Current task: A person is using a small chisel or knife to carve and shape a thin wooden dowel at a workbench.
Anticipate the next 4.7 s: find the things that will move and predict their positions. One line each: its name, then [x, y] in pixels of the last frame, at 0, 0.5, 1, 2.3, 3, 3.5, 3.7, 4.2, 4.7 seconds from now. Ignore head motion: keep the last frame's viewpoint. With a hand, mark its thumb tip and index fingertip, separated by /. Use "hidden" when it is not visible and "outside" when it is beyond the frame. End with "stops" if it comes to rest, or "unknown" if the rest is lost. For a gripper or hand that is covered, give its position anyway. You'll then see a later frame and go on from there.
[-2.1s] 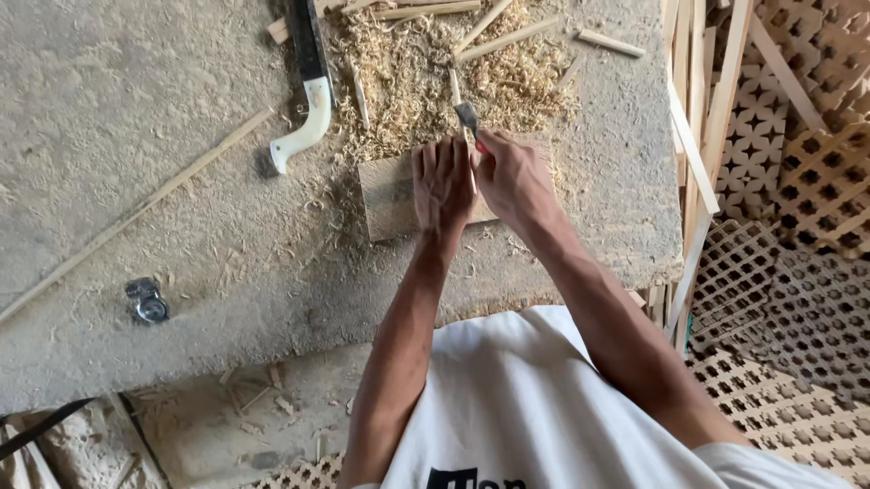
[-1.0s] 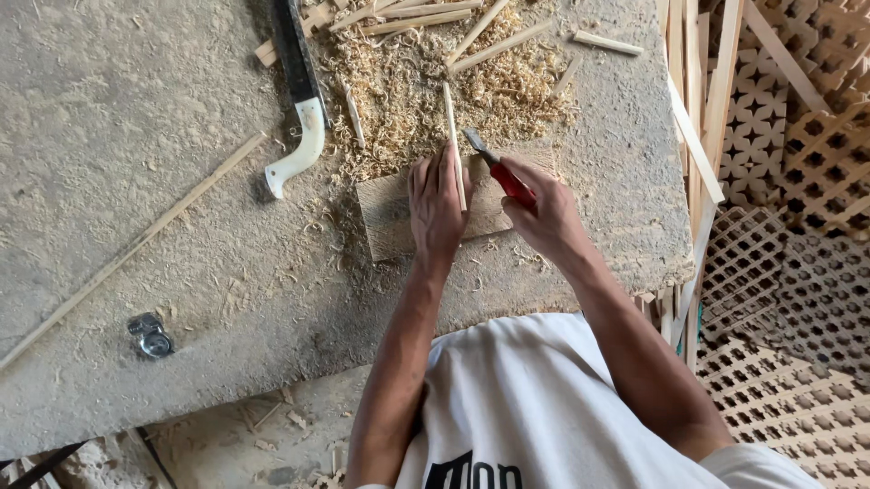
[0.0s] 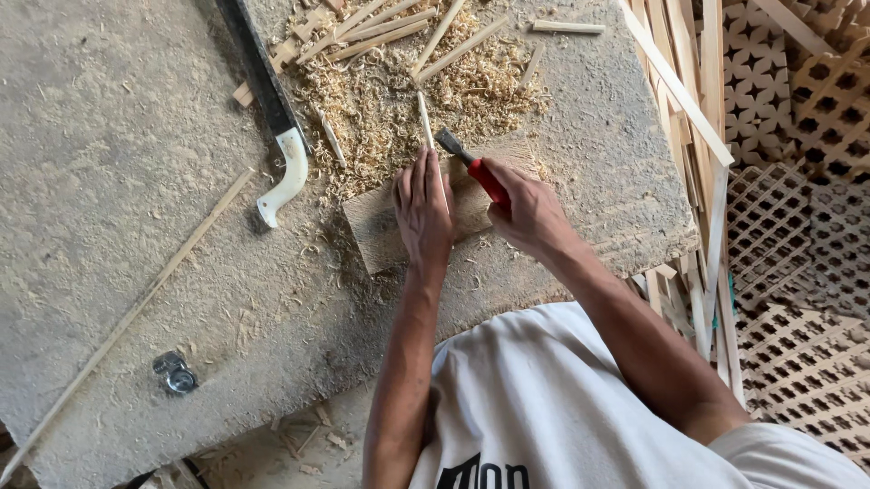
red-handled chisel: [476, 168] [463, 163] [458, 157] [458, 163] [457, 155] [456, 151] [455, 175] [453, 158] [452, 154]
right hand: [496, 210]/[486, 162] [473, 197]/[465, 158] [463, 182]/[456, 154] [463, 189]/[455, 159] [464, 180]/[453, 151] [459, 174]/[448, 145] [454, 197]/[443, 166] [463, 180]/[450, 154] [461, 178]/[444, 149]

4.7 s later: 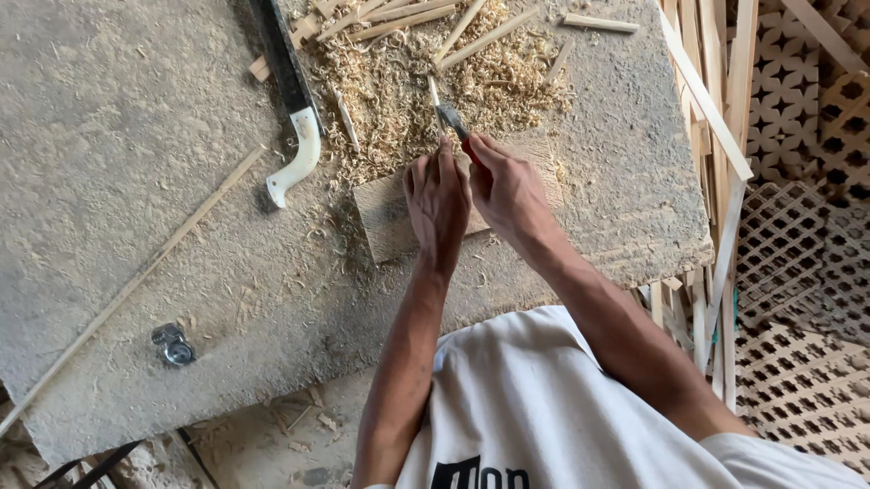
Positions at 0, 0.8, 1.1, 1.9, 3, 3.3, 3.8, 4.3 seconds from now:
red-handled chisel: [469, 147] [465, 138] [467, 145] [473, 172] [474, 175] [470, 180] [466, 176] [475, 180]
left hand: [454, 163]/[446, 144] [451, 163]/[443, 145] [449, 162]/[440, 145] [448, 164]/[434, 147] [453, 161]/[442, 155] [452, 162]/[446, 167] stops
right hand: [476, 172]/[461, 141] [473, 162]/[462, 132] [477, 168]/[466, 140] [481, 199]/[472, 167] [484, 200]/[472, 173] [478, 206]/[467, 175] [472, 201]/[461, 171] [481, 205]/[464, 177]

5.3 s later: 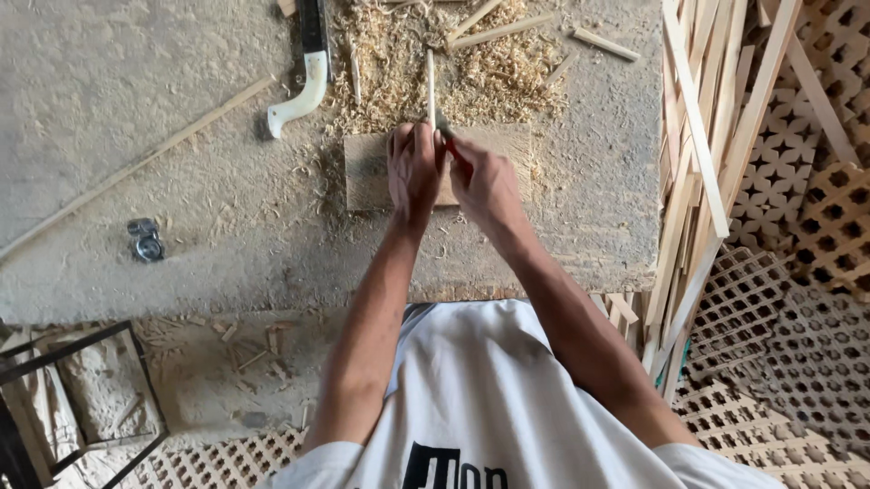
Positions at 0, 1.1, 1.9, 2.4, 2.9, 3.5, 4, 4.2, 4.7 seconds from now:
red-handled chisel: [457, 156] [457, 138] [448, 146] [446, 139] [445, 133] [445, 131] [445, 139] [444, 131] [449, 138]
right hand: [456, 168]/[447, 140] [461, 163]/[458, 138] [450, 173]/[447, 145] [446, 167]/[443, 136] [441, 162]/[438, 128] [441, 156]/[441, 123] [448, 164]/[447, 136] [446, 154]/[446, 126] [455, 164]/[450, 132]

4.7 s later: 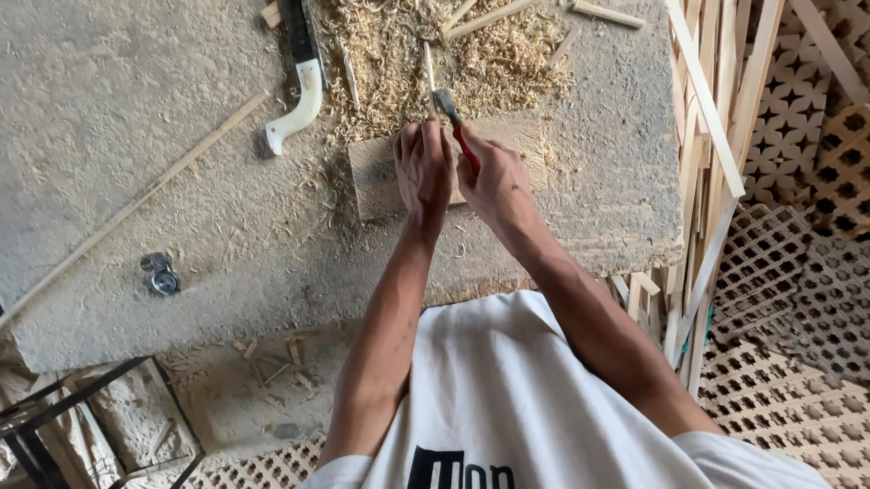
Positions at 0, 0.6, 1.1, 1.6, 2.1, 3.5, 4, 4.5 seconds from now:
red-handled chisel: [459, 134] [453, 114] [460, 138] [456, 132] [452, 120] [522, 182] stops
left hand: [440, 132]/[433, 126] [448, 133]/[439, 138] [440, 133]/[432, 129] [445, 134]/[435, 134] [446, 132]/[434, 141] [464, 137]/[428, 113] [455, 136]/[425, 115] [444, 131]/[429, 116]
right hand: [468, 161]/[459, 129] [449, 139]/[445, 107] [467, 162]/[461, 138] [460, 155]/[456, 127] [455, 142]/[445, 111] [538, 221]/[541, 177] [535, 225]/[568, 157] [524, 218]/[559, 147]

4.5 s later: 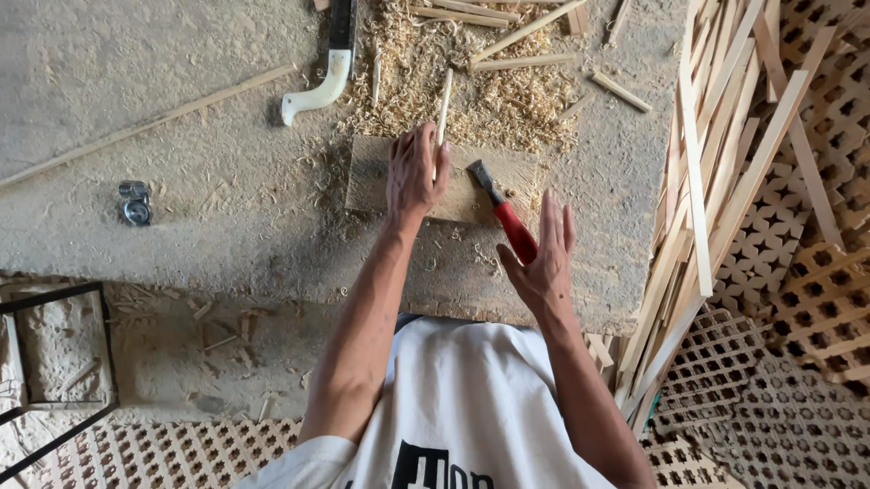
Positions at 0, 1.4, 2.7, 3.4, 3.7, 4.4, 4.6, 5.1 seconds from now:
thin wooden dowel: [442, 125] [465, 117] [466, 118] [459, 104] [460, 105] [461, 96] stops
red-handled chisel: [503, 211] [508, 216] [513, 176] [487, 171] [490, 165] stops
left hand: [447, 149]/[437, 132] [436, 154]/[436, 129] [478, 170]/[464, 149] [465, 157]/[456, 145] [467, 159]/[459, 151] [467, 155]/[456, 140] stops
right hand: [496, 249]/[545, 192] [511, 248]/[521, 207] [515, 202]/[513, 169] [489, 195]/[492, 165] [491, 194]/[486, 163] [485, 191]/[483, 151] stops

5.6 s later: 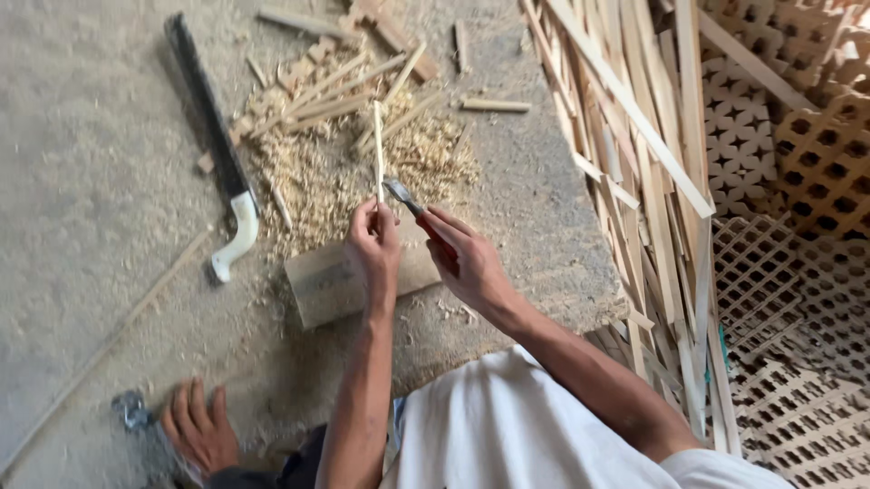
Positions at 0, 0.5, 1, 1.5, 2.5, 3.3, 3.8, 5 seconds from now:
thin wooden dowel: [379, 160] [468, 71] [527, 3] [540, 3] outside outside outside outside
red-handled chisel: [423, 220] [571, 145] [622, 128] [589, 130] [548, 96] [556, 65] [584, 53] [572, 71]
left hand: [384, 206]/[383, 200] [455, 140]/[453, 130] [507, 84]/[507, 67] [528, 90]/[527, 68] [516, 30]/[518, 31] [546, 27]/[536, 12] [569, 64]/[569, 44] [542, 43]/[546, 26]
right hand: [427, 246]/[418, 213] [578, 163]/[585, 140] [622, 149]/[630, 119] [599, 132]/[584, 98] [545, 108]/[557, 59] [550, 86]/[564, 50] [580, 72]/[597, 37] [553, 97]/[578, 52]

